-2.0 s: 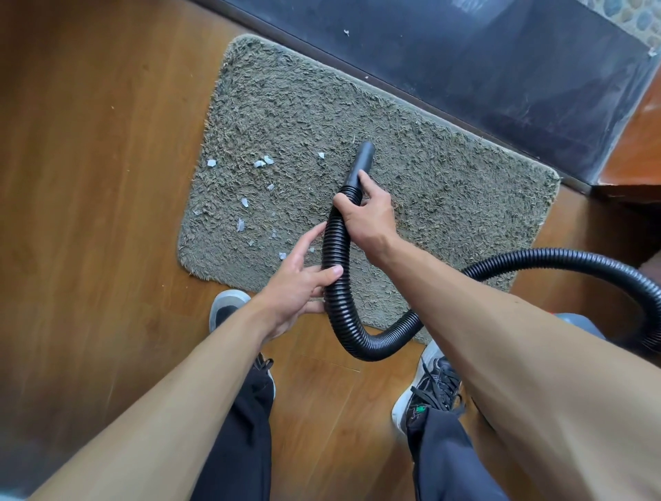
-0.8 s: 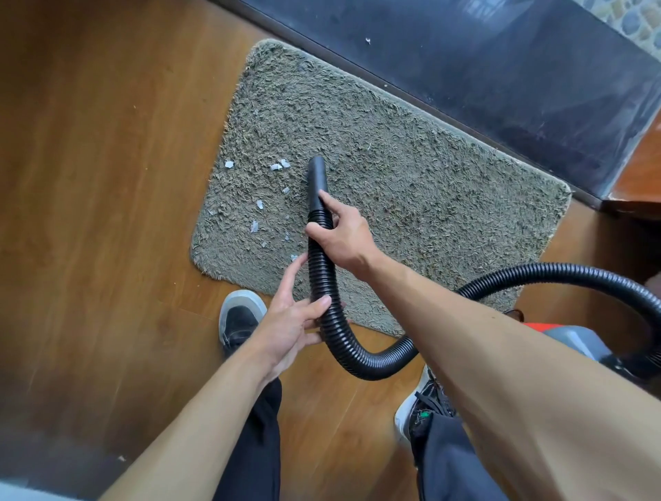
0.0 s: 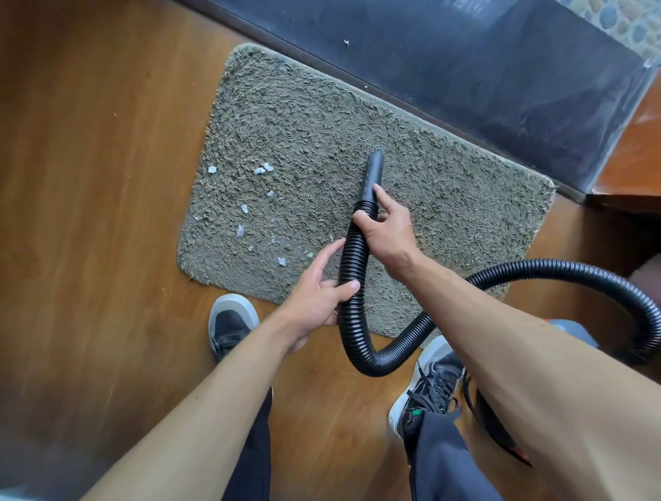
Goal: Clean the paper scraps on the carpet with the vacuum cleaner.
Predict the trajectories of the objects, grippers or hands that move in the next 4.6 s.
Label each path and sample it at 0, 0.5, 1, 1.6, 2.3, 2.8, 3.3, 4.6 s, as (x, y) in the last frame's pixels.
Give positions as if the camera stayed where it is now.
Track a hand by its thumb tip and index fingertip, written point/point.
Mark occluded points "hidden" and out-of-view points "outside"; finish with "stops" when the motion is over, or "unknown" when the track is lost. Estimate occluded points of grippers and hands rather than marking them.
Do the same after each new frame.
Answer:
black ribbed vacuum hose with nozzle: (351, 294) (385, 289) (378, 315) (365, 371) (340, 393) (321, 397) (285, 397) (322, 401)
left hand: (359, 283)/(353, 239) (403, 270)/(402, 234) (393, 302)/(390, 262) (374, 378)/(363, 338) (349, 403)/(330, 365) (328, 404)/(308, 369) (288, 405)/(269, 370) (326, 401)/(313, 361)
right hand: (352, 214)/(373, 186) (404, 209)/(425, 192) (387, 231)/(406, 208) (350, 298)/(361, 263) (314, 322)/(329, 283) (295, 324)/(314, 284) (261, 324)/(281, 285) (305, 321)/(323, 292)

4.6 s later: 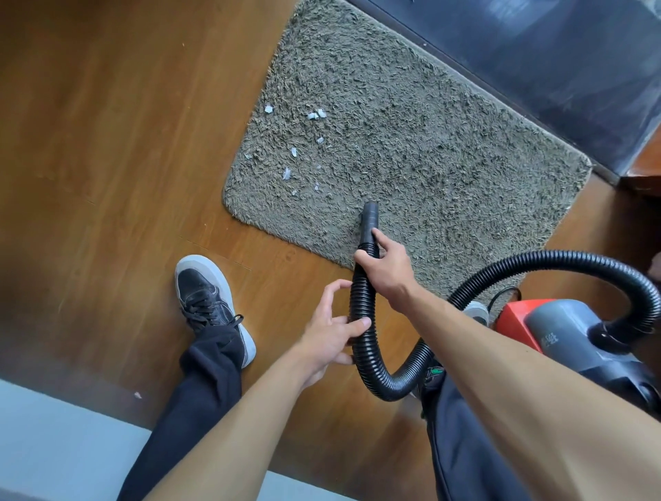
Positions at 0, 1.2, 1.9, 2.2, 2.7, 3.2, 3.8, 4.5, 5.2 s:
black ribbed vacuum hose with nozzle: (362, 326) (312, 305) (290, 292) (308, 291) (312, 303) (318, 287) (298, 262) (330, 260) (303, 240)
left hand: (370, 323)/(360, 286) (316, 308)/(303, 270) (292, 295)/(275, 262) (308, 288)/(294, 252) (314, 300)/(300, 264) (318, 283)/(307, 248) (298, 256)/(284, 225) (333, 250)/(329, 214) (303, 234)/(292, 199)
right hand: (352, 253)/(366, 234) (295, 235)/(313, 209) (261, 227)/(276, 196) (286, 219)/(304, 192) (289, 229)/(309, 202) (296, 213)/(317, 188) (270, 189)/(291, 159) (330, 180)/(346, 167) (289, 164)/(312, 137)

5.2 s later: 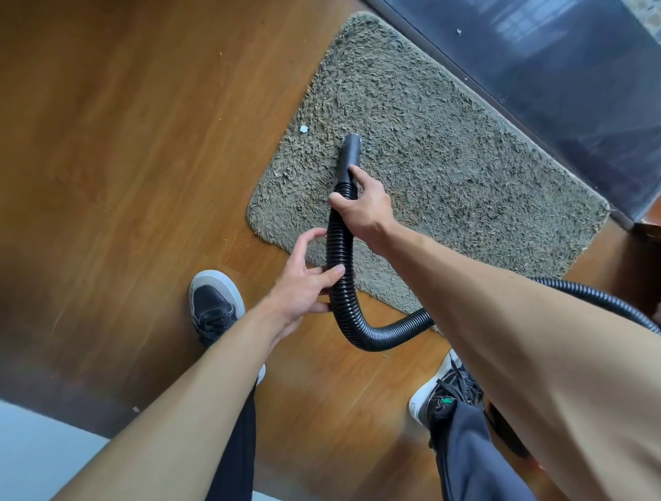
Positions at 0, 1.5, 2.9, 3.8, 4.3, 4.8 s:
black ribbed vacuum hose with nozzle: (340, 274) (354, 277) (329, 257) (309, 306) (337, 254) (338, 248)
left hand: (344, 271)/(335, 234) (359, 270)/(353, 233) (331, 255)/(319, 218) (311, 307)/(292, 275) (338, 250)/(326, 211) (339, 245)/(331, 206)
right hand: (330, 194)/(352, 165) (346, 193)/(372, 169) (310, 178)/(331, 145) (267, 240)/(272, 201) (317, 171)/(340, 141) (322, 165)/(343, 135)

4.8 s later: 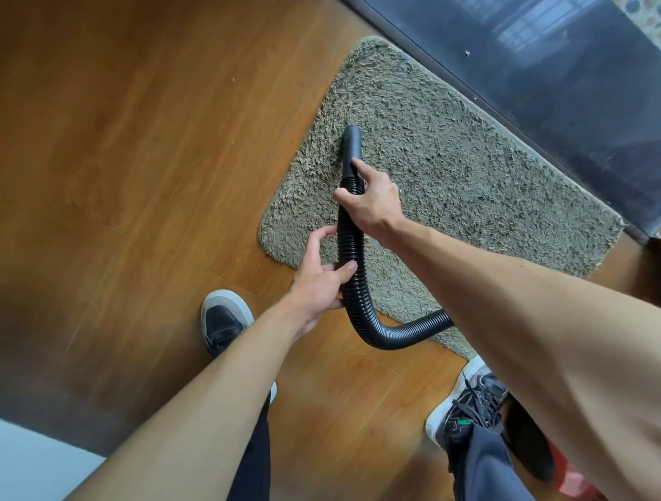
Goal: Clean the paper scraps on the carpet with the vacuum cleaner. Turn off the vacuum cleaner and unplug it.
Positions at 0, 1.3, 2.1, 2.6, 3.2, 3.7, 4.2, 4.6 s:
black ribbed vacuum hose with nozzle: (352, 272) (374, 306) (380, 331) (370, 341) (402, 378) (433, 424) (479, 418) (615, 404)
left hand: (354, 270)/(345, 230) (378, 298)/(373, 259) (386, 332)/(378, 291) (378, 339)/(367, 302) (410, 371)/(403, 331) (449, 412)/(447, 372) (496, 412)/(497, 365) (643, 407)/outside
right hand: (335, 189)/(355, 158) (368, 221)/(386, 197) (376, 254)/(391, 225) (355, 261)/(367, 229) (395, 294)/(409, 265) (441, 336)/(454, 313) (496, 322)/(524, 293) outside

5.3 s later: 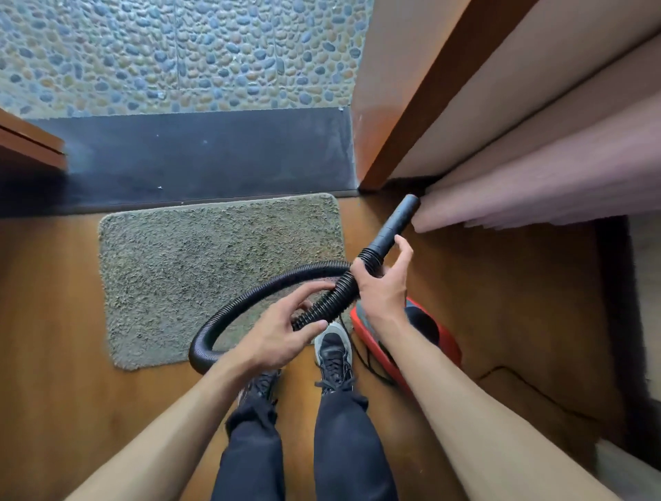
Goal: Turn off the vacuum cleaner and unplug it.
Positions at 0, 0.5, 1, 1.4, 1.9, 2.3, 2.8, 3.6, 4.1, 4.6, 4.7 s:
black ribbed vacuum hose with nozzle: (306, 322) (331, 362) (383, 453) (380, 472) (346, 429) (341, 406) (341, 411) (345, 422) stops
left hand: (327, 324)/(337, 286) (355, 381)/(388, 350) (402, 485)/(440, 475) (395, 499)/(431, 497) (362, 452)/(388, 451) (354, 425)/(375, 417) (352, 429)/(373, 417) (354, 438)/(375, 424) stops
right hand: (353, 261)/(389, 237) (412, 345)/(468, 345) (459, 481)/outside outside (386, 461)/(415, 480) (372, 430)/(397, 446) (374, 431)/(399, 440) (404, 422)/(426, 423) (410, 370)/(448, 375) (410, 371)/(446, 375) (415, 385)/(441, 394)

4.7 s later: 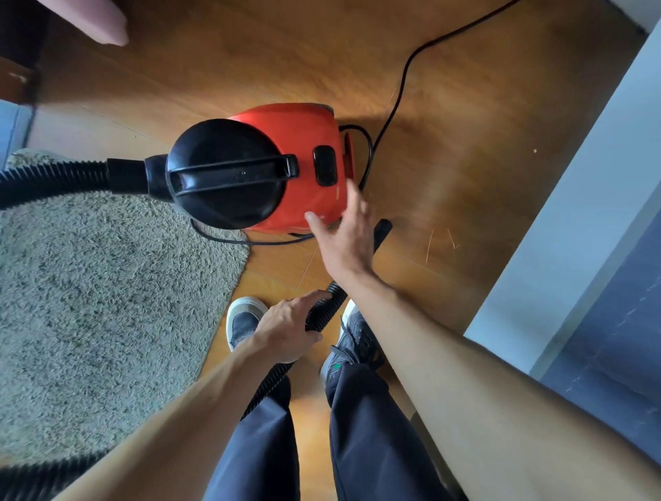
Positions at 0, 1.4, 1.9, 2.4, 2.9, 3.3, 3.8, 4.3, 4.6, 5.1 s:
black ribbed vacuum hose with nozzle: (316, 319) (286, 335) stops
left hand: (322, 330)/(330, 287) (341, 355)/(333, 279) outside/(406, 326) unknown
right hand: (307, 212)/(350, 180) (410, 348)/(421, 283) outside/(639, 408) unknown

